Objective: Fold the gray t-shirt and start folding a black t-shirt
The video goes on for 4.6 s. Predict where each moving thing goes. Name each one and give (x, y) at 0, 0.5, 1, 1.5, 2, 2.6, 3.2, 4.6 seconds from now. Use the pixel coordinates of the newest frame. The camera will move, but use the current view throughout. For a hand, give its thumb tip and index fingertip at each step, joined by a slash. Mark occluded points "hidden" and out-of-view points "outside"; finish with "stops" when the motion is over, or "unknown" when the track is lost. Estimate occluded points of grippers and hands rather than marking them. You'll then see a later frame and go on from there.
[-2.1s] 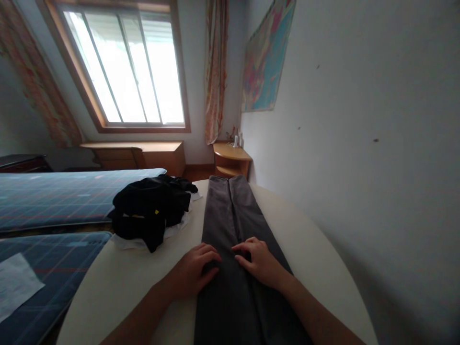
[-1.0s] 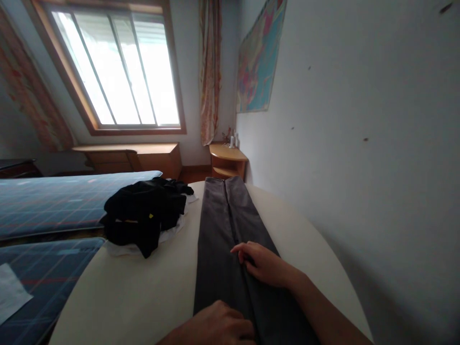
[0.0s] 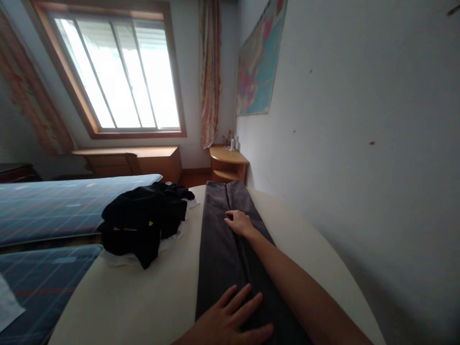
gray t-shirt: (236, 251) (236, 251) (236, 251) (236, 251) (241, 263) (240, 265) (241, 265) (237, 283)
left hand: (250, 343)/(271, 327) outside/(274, 333) (212, 271)/(216, 272) outside/(228, 341) outside outside outside outside
right hand: (226, 218)/(225, 213) (213, 228)/(213, 217) (214, 308)/(208, 263) outside outside outside outside outside

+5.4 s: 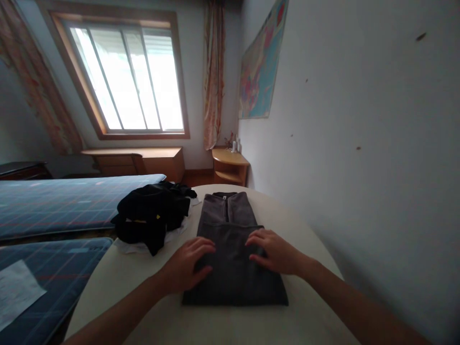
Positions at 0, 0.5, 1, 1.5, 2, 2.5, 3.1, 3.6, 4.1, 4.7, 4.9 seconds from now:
gray t-shirt: (231, 245) (232, 248) (232, 276) (232, 280) (230, 277) (232, 260) (231, 255) stops
left hand: (209, 267)/(217, 254) (200, 299)/(200, 301) outside (222, 286)/(221, 270) (219, 256)/(231, 244) (215, 214)/(224, 208) (214, 211)/(217, 204) (211, 210)/(216, 204) (222, 220)/(222, 211) (201, 231)/(204, 220) (202, 230)/(205, 219)
right hand: (253, 259)/(247, 248) (273, 302)/(268, 307) outside (252, 284)/(251, 275) (248, 254)/(244, 249) (241, 212)/(237, 211) (242, 210)/(237, 205) (243, 208)/(240, 205) (235, 219)/(236, 211) (252, 223)/(249, 213) (252, 222)/(248, 216)

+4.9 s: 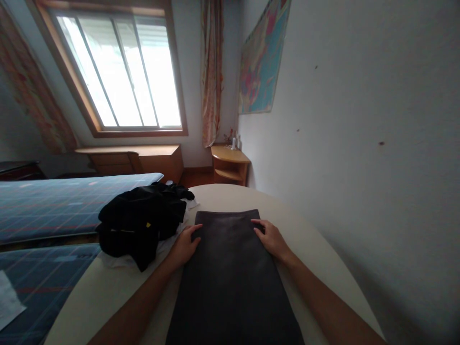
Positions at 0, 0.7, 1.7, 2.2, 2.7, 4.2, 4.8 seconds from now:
gray t-shirt: (233, 267) (236, 239) (236, 238) (236, 239) (236, 240) (238, 290) (239, 288)
left hand: (198, 237)/(203, 225) (211, 214)/(213, 203) (195, 280)/(200, 247) (193, 266)/(199, 255) (206, 283)/(217, 273) outside (217, 283)/(227, 261)
right hand: (255, 228)/(250, 220) (257, 213)/(255, 206) (278, 285)/(270, 262) (277, 279)/(270, 268) (273, 276)/(273, 260) outside (254, 296)/(243, 266)

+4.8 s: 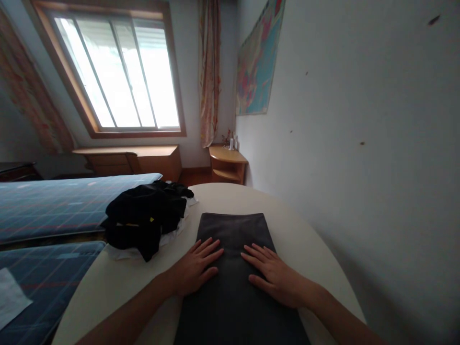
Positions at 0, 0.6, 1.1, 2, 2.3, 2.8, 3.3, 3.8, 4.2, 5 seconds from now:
left hand: (216, 270)/(226, 251) (213, 223)/(212, 211) (212, 226)/(212, 222) (204, 228)/(204, 221) (190, 259)/(200, 255) (178, 289)/(196, 288) (181, 306)/(197, 303) (190, 247)/(196, 236) (198, 251)/(205, 240) (198, 252)/(204, 240)
right hand: (249, 279)/(240, 255) (249, 229)/(249, 220) (251, 229)/(253, 223) (267, 230)/(264, 224) (278, 254)/(271, 250) (293, 299)/(281, 297) (289, 314)/(276, 309) (285, 254)/(278, 240) (273, 252)/(266, 246) (275, 249)/(265, 246)

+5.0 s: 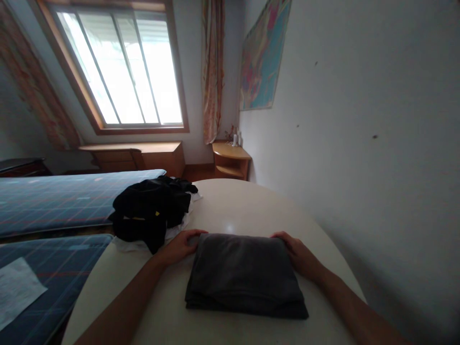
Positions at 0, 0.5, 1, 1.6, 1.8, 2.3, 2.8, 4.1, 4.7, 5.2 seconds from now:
gray t-shirt: (244, 273) (247, 273) (247, 274) (245, 272) (247, 272) (247, 272) (245, 268) (288, 206) stops
left hand: (203, 246)/(209, 234) (208, 243)/(210, 231) (207, 239)/(212, 233) (203, 237)/(209, 237) (202, 231)/(208, 232) (232, 292)/(247, 260) (228, 322)/(239, 300) (215, 253)/(221, 238) stops
right hand: (280, 245)/(270, 241) (278, 243)/(270, 242) (278, 245)/(268, 239) (279, 241)/(268, 237) (283, 240)/(270, 233) (271, 268)/(266, 264) (248, 332)/(229, 268) (263, 203)/(268, 195) (267, 207)/(264, 198) (261, 213)/(261, 208)

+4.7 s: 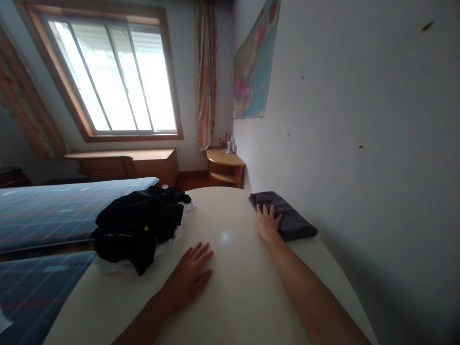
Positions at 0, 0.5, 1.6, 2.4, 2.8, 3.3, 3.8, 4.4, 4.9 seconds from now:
plain black t-shirt: (137, 210) (137, 210) (161, 212) (218, 237) (231, 237) (229, 254) (226, 247) (231, 272) (227, 312)
left hand: (208, 270)/(214, 253) (208, 270)/(214, 254) (170, 201)/(169, 196) (220, 253)/(218, 236) (211, 258)/(218, 250) (206, 239)/(208, 234) (209, 261)/(220, 246) (212, 258)/(219, 234) (221, 270)/(222, 274)
right hand: (262, 216)/(259, 207) (256, 223)/(256, 217) (251, 243)/(249, 232) (251, 238)/(253, 242) (266, 230)/(264, 222) (262, 241)/(255, 233) (253, 271)/(241, 259) (267, 231)/(264, 228) (262, 242)/(262, 251)

